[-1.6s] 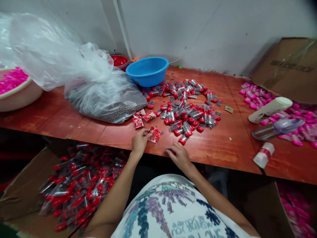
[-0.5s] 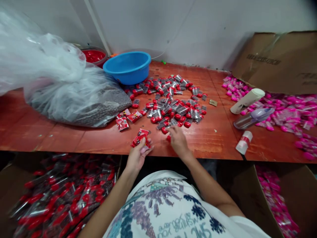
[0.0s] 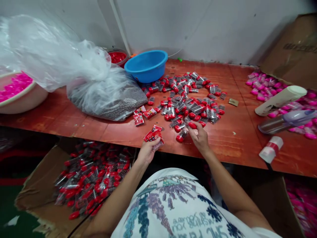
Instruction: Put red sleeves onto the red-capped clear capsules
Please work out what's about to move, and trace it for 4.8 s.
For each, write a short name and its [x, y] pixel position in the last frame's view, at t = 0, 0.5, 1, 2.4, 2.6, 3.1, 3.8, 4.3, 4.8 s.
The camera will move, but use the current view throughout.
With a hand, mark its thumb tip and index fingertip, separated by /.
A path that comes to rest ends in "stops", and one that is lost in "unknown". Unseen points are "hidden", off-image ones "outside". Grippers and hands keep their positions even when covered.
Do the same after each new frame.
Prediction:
stack of red printed sleeves: [153, 138] [159, 136] [159, 137] [159, 132] [159, 133] [157, 132] [160, 132] [168, 137] [168, 137]
red-capped clear capsule: [193, 126] [176, 132] [176, 133] [170, 136] [170, 136] [170, 135] [173, 137] [184, 135] [211, 135]
left hand: [161, 139]/[158, 136] [167, 137]/[164, 134] [162, 132]/[161, 132] [169, 136]/[165, 131] [169, 136]/[165, 132] [168, 135]/[165, 131] [172, 136]/[168, 132] [177, 140]/[175, 136] [176, 139]/[172, 136]
right hand: [189, 129]/[188, 124] [170, 137]/[173, 131] [174, 135]/[173, 129] [172, 142]/[171, 131] [172, 142]/[171, 132] [172, 142]/[171, 132] [174, 144]/[173, 131] [191, 140]/[191, 136] [177, 144]/[177, 134]

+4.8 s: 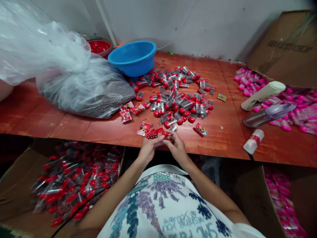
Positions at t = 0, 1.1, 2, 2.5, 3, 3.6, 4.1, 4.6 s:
stack of red printed sleeves: [156, 134] [150, 138] [147, 135] [144, 131] [145, 132] [146, 131] [149, 131] [146, 131]
left hand: [164, 137]/[161, 133] [152, 130]/[150, 129] [151, 129]/[149, 128] [153, 131]/[150, 128] [157, 136]/[152, 129] [159, 136]/[153, 132] [162, 136]/[157, 133] [160, 135]/[156, 132]
right hand: [166, 141]/[166, 131] [159, 142]/[160, 134] [161, 140]/[163, 131] [159, 143]/[158, 132] [159, 145]/[158, 135] [162, 142]/[165, 138] [162, 140]/[164, 137] [162, 142]/[162, 133]

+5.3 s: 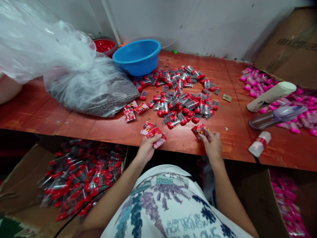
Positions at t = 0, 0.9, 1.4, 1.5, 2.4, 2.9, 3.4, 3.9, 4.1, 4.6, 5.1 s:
stack of red printed sleeves: [157, 136] [150, 136] [152, 135] [151, 135] [148, 130] [146, 130] [148, 130] [149, 130] [150, 129] [152, 130] [156, 133]
red-capped clear capsule: hidden [168, 128] [165, 132] [163, 134] [162, 135] [161, 135] [163, 136] [163, 136] [163, 136] [165, 135] [168, 138]
left hand: [163, 135]/[160, 131] [151, 129]/[150, 128] [153, 127]/[150, 127] [152, 126]/[151, 126] [156, 129]/[153, 128] [159, 132]/[154, 128] [160, 133]/[154, 123] [162, 134]/[155, 123] [163, 134]/[156, 123] [162, 135]/[159, 130] [168, 137]/[164, 135]
right hand: [198, 134]/[201, 128] [172, 132]/[169, 128] [169, 138]/[166, 132] [168, 139]/[165, 133] [167, 140]/[166, 132] [167, 141]/[165, 133] [169, 143]/[166, 135] [170, 143]/[167, 134] stops

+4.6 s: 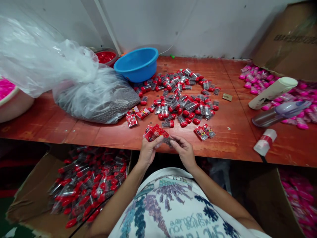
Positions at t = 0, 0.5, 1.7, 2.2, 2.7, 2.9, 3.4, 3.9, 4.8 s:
red-capped clear capsule: [166, 138] [169, 141] [196, 132] stops
red-capped clear capsule: [168, 124] [168, 124] [168, 125] [171, 133] [172, 136] [171, 138] stops
left hand: [164, 138]/[160, 134] [170, 139]/[165, 138] [158, 136]/[155, 134] [152, 132]/[151, 132] [156, 130]/[155, 130] [155, 130]/[154, 130] [157, 130]/[155, 130] [164, 135]/[160, 132] [168, 140]/[162, 132]
right hand: [171, 143]/[170, 136] [173, 144]/[170, 136] [165, 130]/[163, 127] [169, 137]/[168, 129] [168, 141]/[170, 130] [167, 143]/[169, 132] [167, 144]/[167, 132] [169, 143]/[170, 135] [170, 144]/[169, 138]

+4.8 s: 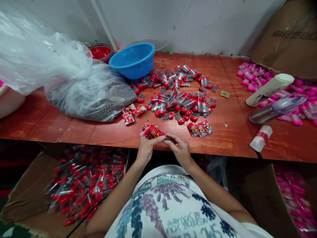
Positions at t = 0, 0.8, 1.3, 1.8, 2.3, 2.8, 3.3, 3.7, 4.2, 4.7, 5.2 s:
stack of red printed sleeves: [150, 132] [156, 132] [155, 132] [162, 136] [168, 138] [167, 138] [165, 137] [163, 137] [162, 137] stops
red-capped clear capsule: [166, 137] [168, 136] [169, 137] [173, 136] [178, 138] [177, 137] [176, 139] [174, 139] [173, 140] [174, 142] [187, 132]
left hand: [165, 137]/[159, 129] [167, 137]/[164, 133] [166, 138]/[163, 133] [171, 138]/[170, 134] [175, 139]/[174, 136] [174, 138]/[173, 137] [174, 140]/[171, 135] [172, 138]/[170, 135] [170, 137]/[167, 132] [170, 138]/[166, 132] [166, 137]/[164, 132]
right hand: [166, 141]/[166, 135] [170, 138]/[169, 133] [167, 144]/[167, 131] [174, 143]/[175, 135] [180, 143]/[182, 137] [177, 146]/[179, 135] [181, 141]/[177, 136] [179, 142]/[176, 137] [178, 144]/[176, 138] [178, 145]/[176, 138] [181, 138]/[182, 130]

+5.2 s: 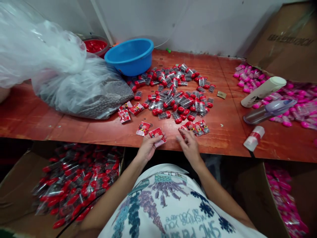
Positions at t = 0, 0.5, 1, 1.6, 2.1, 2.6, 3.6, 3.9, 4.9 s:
stack of red printed sleeves: [157, 136] [153, 136] [147, 135] [145, 137] [148, 136] [146, 132] [152, 132] stops
red-capped clear capsule: hidden hidden [162, 132] [159, 137] [162, 132] [162, 136] [165, 138] stops
left hand: [163, 136]/[161, 131] [158, 134]/[155, 131] [152, 133]/[149, 131] [148, 131]/[146, 129] [154, 130]/[152, 129] [155, 131]/[151, 129] [164, 137]/[159, 132] [165, 140]/[161, 128] [164, 138]/[160, 132]
right hand: [178, 138]/[179, 129] [169, 131]/[164, 125] [163, 131]/[161, 128] [163, 138]/[159, 135] [163, 138]/[163, 131] [163, 143]/[161, 132] [165, 142]/[165, 137] [166, 142]/[167, 138] [165, 145]/[166, 134]

